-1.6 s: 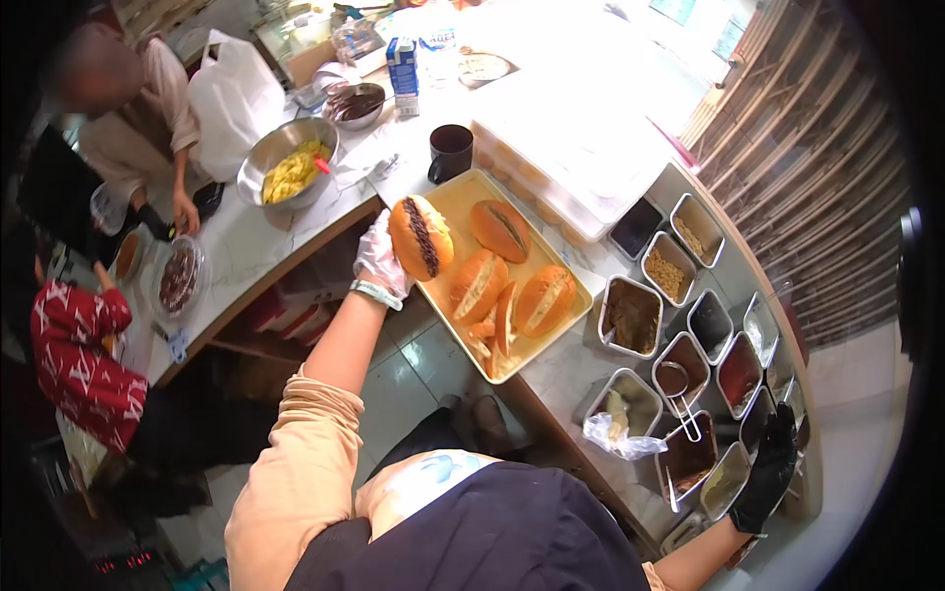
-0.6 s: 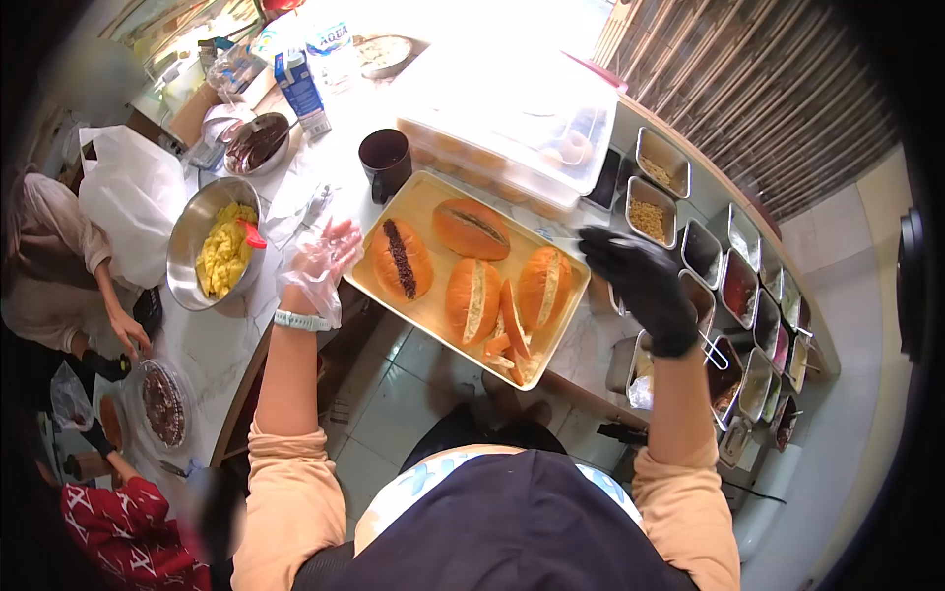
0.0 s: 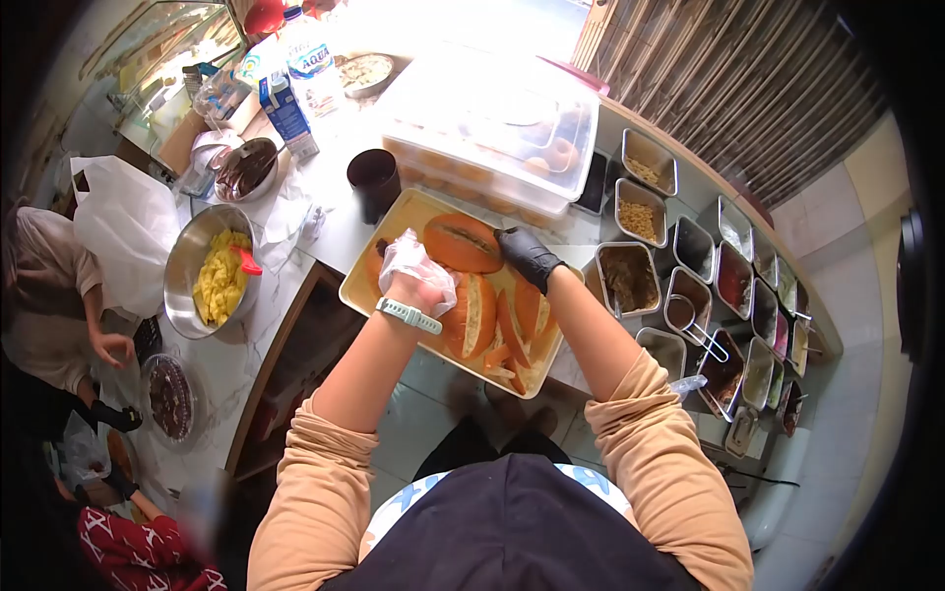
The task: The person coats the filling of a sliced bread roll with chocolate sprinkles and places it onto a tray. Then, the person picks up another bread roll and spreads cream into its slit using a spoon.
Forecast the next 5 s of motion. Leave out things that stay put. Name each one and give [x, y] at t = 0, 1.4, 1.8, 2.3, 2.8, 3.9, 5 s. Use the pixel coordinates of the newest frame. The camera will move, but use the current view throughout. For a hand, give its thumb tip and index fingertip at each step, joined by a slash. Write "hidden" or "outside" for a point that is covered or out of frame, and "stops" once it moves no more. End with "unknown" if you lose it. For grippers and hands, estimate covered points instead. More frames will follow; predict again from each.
slit bread roll with brown filling: [464, 242] [755, 348] [794, 319] [774, 290] [758, 289] [764, 292] [766, 297]
left hand: [416, 230]/[423, 234] [772, 401]/[786, 299] [815, 357]/[804, 282] [784, 322]/[785, 280] [767, 313]/[767, 280] [773, 318]/[774, 282] [772, 324]/[779, 286]
right hand: [491, 233]/[497, 246] [779, 377]/[788, 336] [819, 325]/[815, 308] [764, 317]/[760, 312] [756, 319]/[753, 312] [789, 302]/[784, 291] [790, 305]/[787, 293]

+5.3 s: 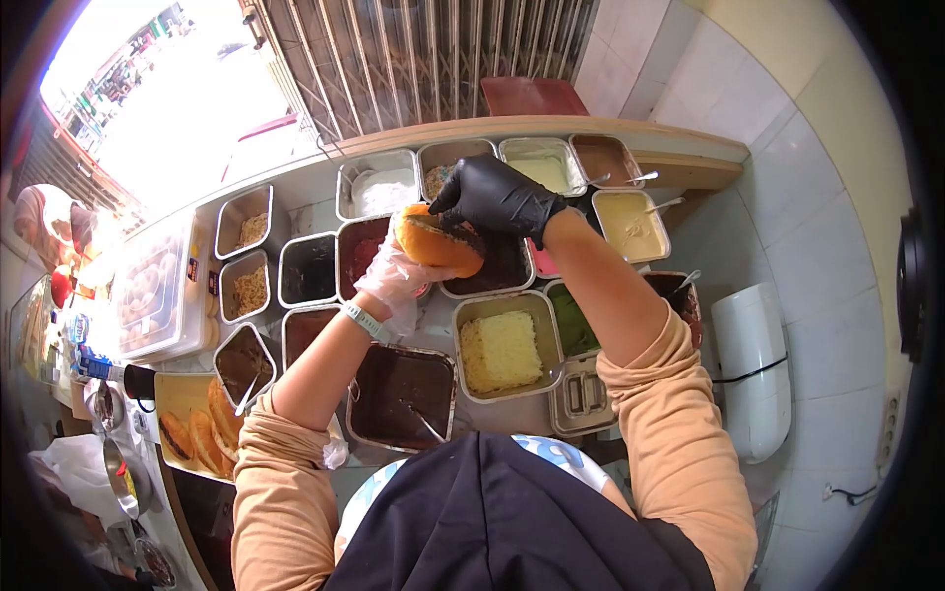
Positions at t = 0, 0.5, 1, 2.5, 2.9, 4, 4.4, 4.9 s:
slit bread roll with brown filling: [439, 241] [442, 242] [443, 240] [461, 237] [457, 237] [463, 231] [454, 231] [445, 234]
left hand: [455, 274]/[434, 209] [458, 278]/[431, 211] [458, 278]/[436, 215] [483, 271]/[450, 202] [475, 271]/[448, 206] [431, 212]/[452, 200] [413, 194]/[464, 190] [414, 193]/[452, 191]
right hand: [446, 221]/[437, 206] [435, 214]/[418, 203] [475, 198]/[465, 192] [468, 207]/[457, 198] [476, 224]/[464, 210] [493, 210]/[467, 202] [486, 202]/[471, 187] [460, 214]/[444, 177]

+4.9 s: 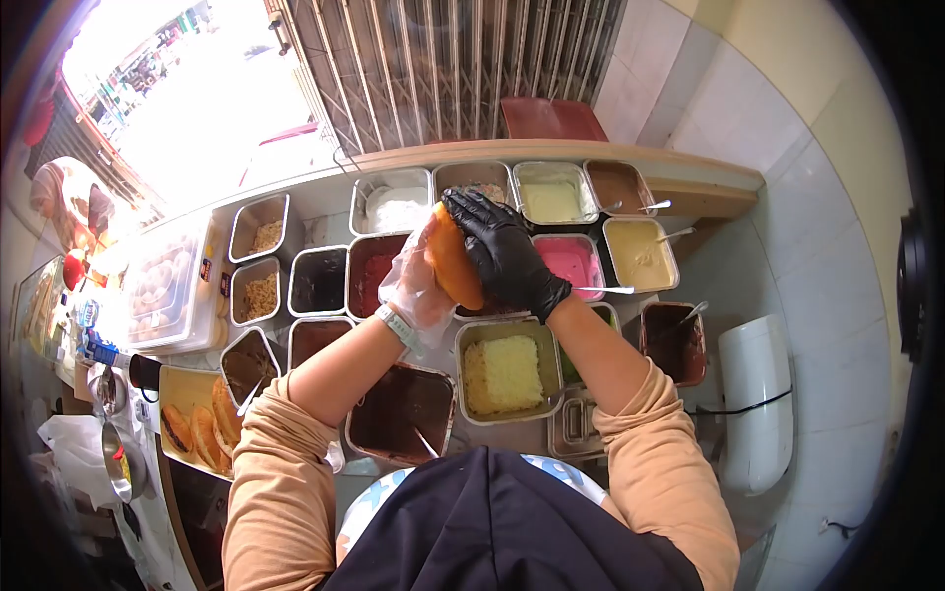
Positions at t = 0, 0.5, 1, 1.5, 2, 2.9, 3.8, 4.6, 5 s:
slit bread roll with brown filling: [453, 257] [411, 220] [428, 243] [459, 249] [463, 253] [463, 254] [452, 246] stops
left hand: [425, 215]/[463, 214] [363, 181]/[416, 180] [384, 216]/[434, 207] [415, 211]/[451, 212] [430, 214]/[456, 213] [428, 217]/[458, 214] [415, 219]/[439, 215] [402, 221]/[444, 214] [399, 222]/[441, 215]
right hand: [469, 239]/[455, 201] [508, 228]/[490, 232] [491, 283]/[491, 277] [479, 231]/[475, 217] [468, 228]/[464, 211] [461, 226]/[460, 213] [487, 291]/[488, 289] [502, 261]/[496, 248] [504, 262]/[490, 246]

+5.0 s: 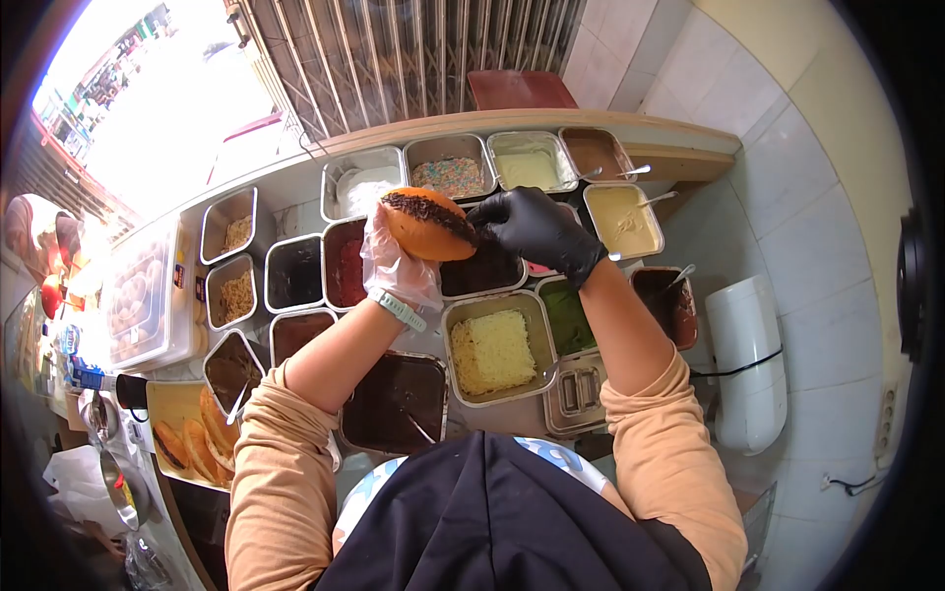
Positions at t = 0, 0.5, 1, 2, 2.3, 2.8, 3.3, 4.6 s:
left hand: [373, 203]/[416, 192] [358, 207]/[394, 195] [361, 207]/[398, 195] [395, 201]/[420, 193] [404, 200]/[426, 192] [387, 202]/[413, 196] [388, 197]/[421, 190] [389, 200]/[424, 191]
right hand: [486, 236]/[470, 220] [492, 270]/[488, 266] [482, 242]/[476, 231] [454, 212]/[445, 203] [433, 204]/[426, 192] [490, 244]/[482, 238] [472, 255]/[472, 233] [454, 245]/[433, 198]

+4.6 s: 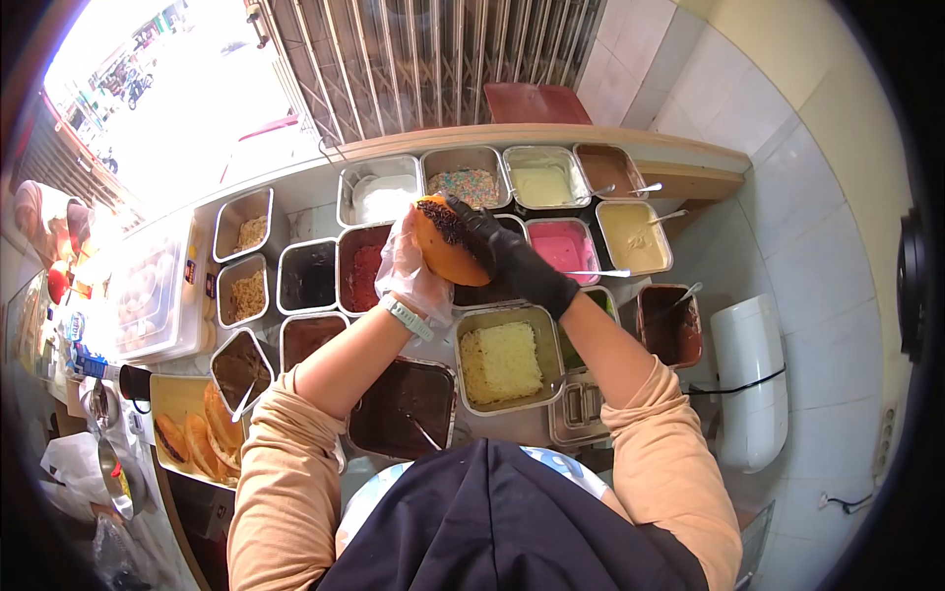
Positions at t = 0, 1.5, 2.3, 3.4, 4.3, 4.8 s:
slit bread roll with brown filling: [450, 241] [435, 231] [446, 238] [449, 241] [425, 237] [447, 245]
left hand: [407, 208]/[441, 201] [388, 200]/[424, 195] [411, 207]/[454, 201] [421, 207]/[455, 205] [377, 211]/[404, 205] [402, 214]/[431, 206]
right hand: [470, 256]/[451, 209] [501, 259]/[504, 240] [437, 281]/[429, 225] [438, 283]/[436, 215] [491, 278]/[493, 277] [470, 240]/[462, 226]

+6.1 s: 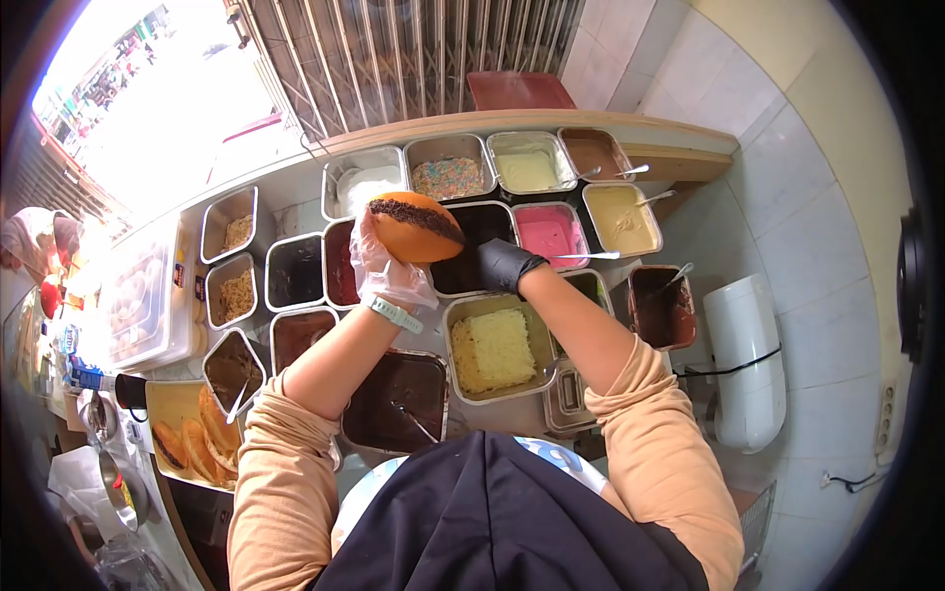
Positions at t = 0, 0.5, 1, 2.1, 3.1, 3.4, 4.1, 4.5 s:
slit bread roll with brown filling: [416, 228] [423, 227] [436, 235] stops
left hand: [365, 207]/[391, 200] [374, 204]/[406, 196] [393, 207]/[420, 199] [389, 198]/[434, 194] [384, 198]/[429, 195] [382, 199]/[424, 195] [387, 196]/[433, 194] [391, 203]/[429, 199]
right hand: [469, 270]/[466, 267] [489, 241]/[485, 229] [470, 232]/[460, 220] [468, 269]/[458, 207] [478, 299]/[462, 241] [491, 273]/[497, 211] [473, 297]/[468, 225] [459, 294]/[451, 225]

